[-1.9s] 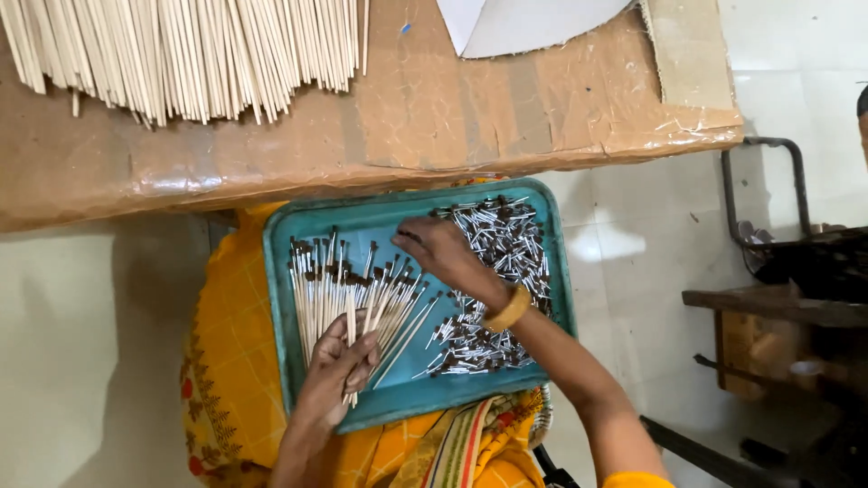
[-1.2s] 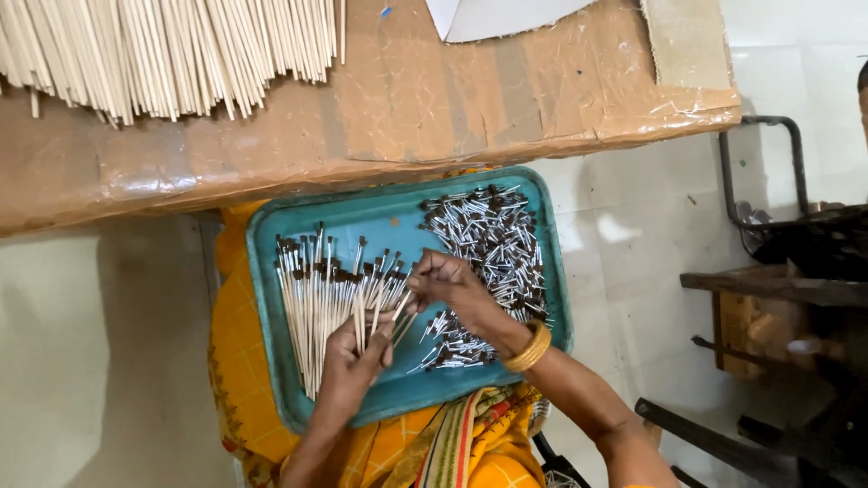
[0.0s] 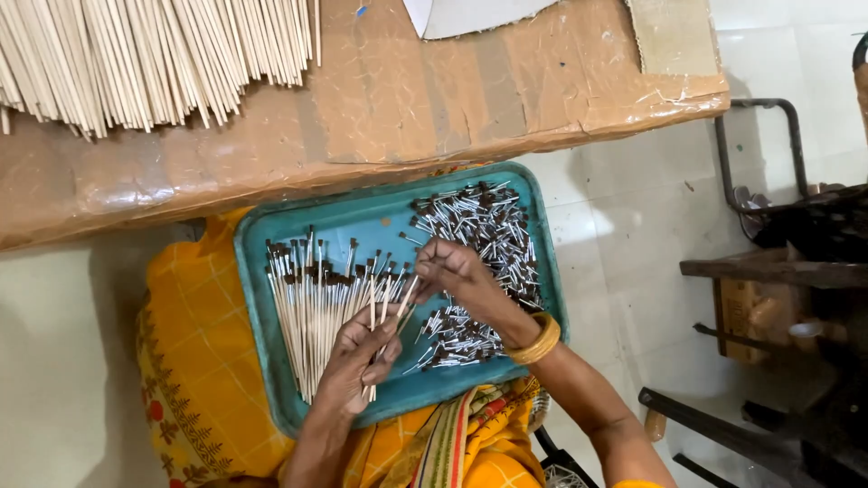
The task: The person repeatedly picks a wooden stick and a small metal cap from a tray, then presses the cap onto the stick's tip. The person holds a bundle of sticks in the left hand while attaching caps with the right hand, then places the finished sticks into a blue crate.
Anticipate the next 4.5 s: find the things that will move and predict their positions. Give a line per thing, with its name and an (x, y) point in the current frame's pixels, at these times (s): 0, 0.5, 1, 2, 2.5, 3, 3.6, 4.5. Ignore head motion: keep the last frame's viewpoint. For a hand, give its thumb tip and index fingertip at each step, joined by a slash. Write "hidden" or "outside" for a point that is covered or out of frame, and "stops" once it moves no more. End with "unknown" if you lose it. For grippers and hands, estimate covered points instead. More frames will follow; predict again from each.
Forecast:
small bunch of bare wooden sticks: (377, 332) (371, 334) (343, 335) (379, 334) (342, 337) (385, 329) (377, 318) hidden
left hand: (387, 323)/(399, 311) (385, 334)/(393, 322) (346, 351)/(357, 336) (375, 347)/(379, 320) (347, 347)/(345, 323) (377, 331)/(397, 322) (373, 330)/(377, 315) (347, 329)/(301, 281)
right hand: (421, 266)/(419, 272) (414, 282)/(418, 283) (420, 255)/(408, 236) (400, 292)/(403, 298) (422, 228)/(409, 215) (416, 267)/(416, 267) (398, 276)/(400, 279) (344, 326)/(330, 303)

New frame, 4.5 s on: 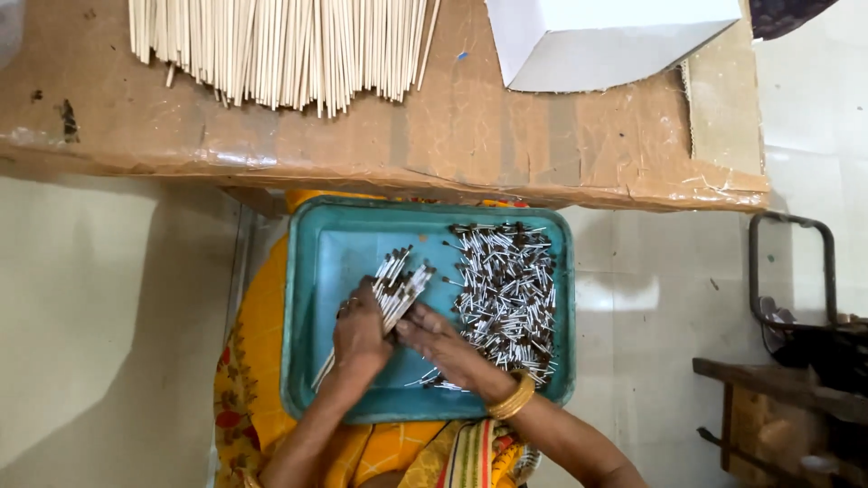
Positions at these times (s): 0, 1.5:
bunch of metal-capped sticks: (380, 309) (424, 271)
left hand: (394, 332)/(364, 277) (432, 295)/(416, 261)
right hand: (402, 325)/(389, 303) (417, 327)/(434, 265)

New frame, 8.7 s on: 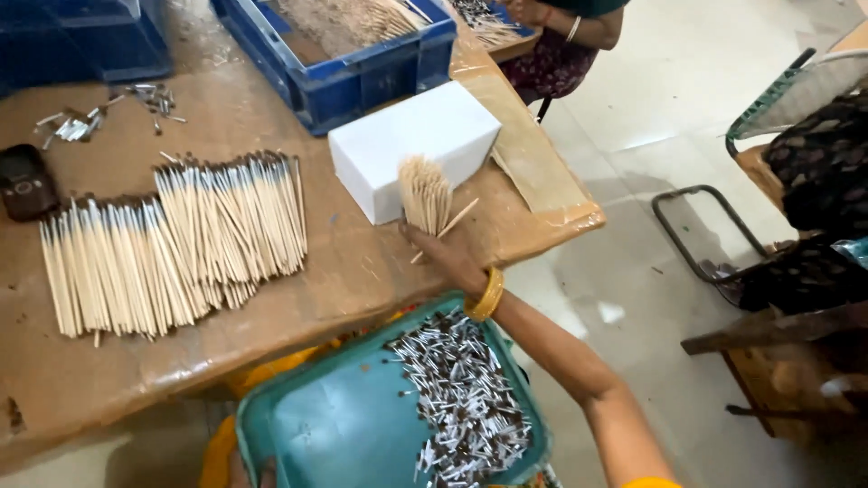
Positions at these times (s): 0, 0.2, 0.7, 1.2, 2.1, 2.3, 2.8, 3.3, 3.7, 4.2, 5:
white cardboard box: (411, 142) (411, 142) (411, 142) (411, 142) (411, 142) (411, 142) (481, 193) (344, 119) (253, 139) (243, 146) (249, 142)
thick bundle of bare wooden sticks: (426, 198) (438, 216) (424, 276) (436, 304) (598, 351) (573, 271) (591, 243) (566, 150) (491, 150) (477, 156) (489, 146)
left hand: (255, 467)/(217, 450) (287, 439)/(235, 424) (471, 284)/(438, 256) (497, 322)/(464, 269) (516, 326)/(460, 270) (478, 265)/(414, 186) (476, 240)/(428, 169) (340, 198)/(317, 176) (263, 210)/(227, 174) (240, 213)/(213, 191) (256, 224)/(239, 206)
right hand: (406, 229)/(406, 219) (412, 248)/(413, 238) (419, 307)/(407, 270) (427, 324)/(398, 278) (569, 372)/(612, 399) (545, 253)/(564, 256) (576, 219)/(590, 225) (569, 118)/(580, 127) (469, 128)/(485, 133) (447, 138)/(464, 141) (462, 123)/(476, 130)

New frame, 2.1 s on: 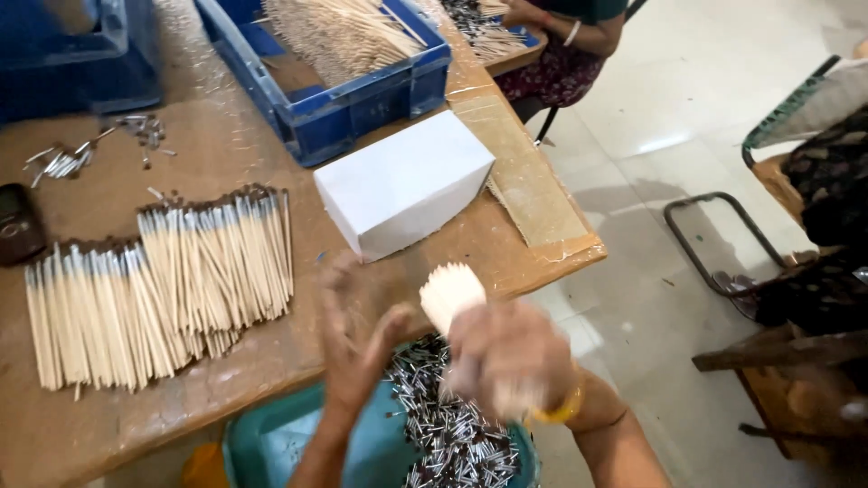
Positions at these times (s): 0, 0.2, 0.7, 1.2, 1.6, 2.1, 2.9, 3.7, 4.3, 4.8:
white cardboard box: (404, 183) (404, 183) (415, 168) (264, 102) (156, 124) (153, 137) (172, 139) (398, 207) (410, 185) (410, 185)
thick bundle of bare wooden sticks: (477, 332) (482, 252) (506, 221) (463, 127) (394, 133) (381, 139) (390, 128) (561, 127) (495, 350) (346, 471)
left hand: (411, 312)/(359, 259) (392, 252)/(312, 176) (394, 227)/(336, 157) (235, 194)/(225, 173) (120, 213)/(104, 178) (104, 217)/(94, 197) (142, 228)/(138, 210) (401, 262)/(350, 192) (457, 388)/(470, 369) (363, 452)/(364, 447)
right hand: (449, 356)/(489, 380) (453, 235)/(472, 237) (490, 197)/(505, 203) (461, 92)/(476, 101) (368, 111)/(387, 116) (347, 123)/(367, 125) (358, 107)/(376, 113) (545, 91)/(560, 102) (507, 379)/(497, 373) outside

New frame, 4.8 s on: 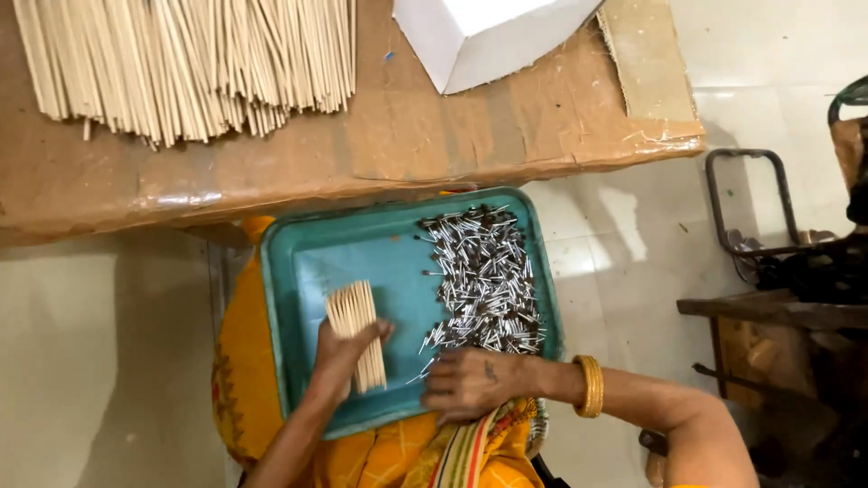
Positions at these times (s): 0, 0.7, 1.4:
left hand: (380, 321)/(379, 317) (395, 344)/(389, 325) (405, 340)/(406, 333)
right hand: (444, 412)/(432, 395) (423, 252)/(427, 240) (448, 281)/(453, 283)

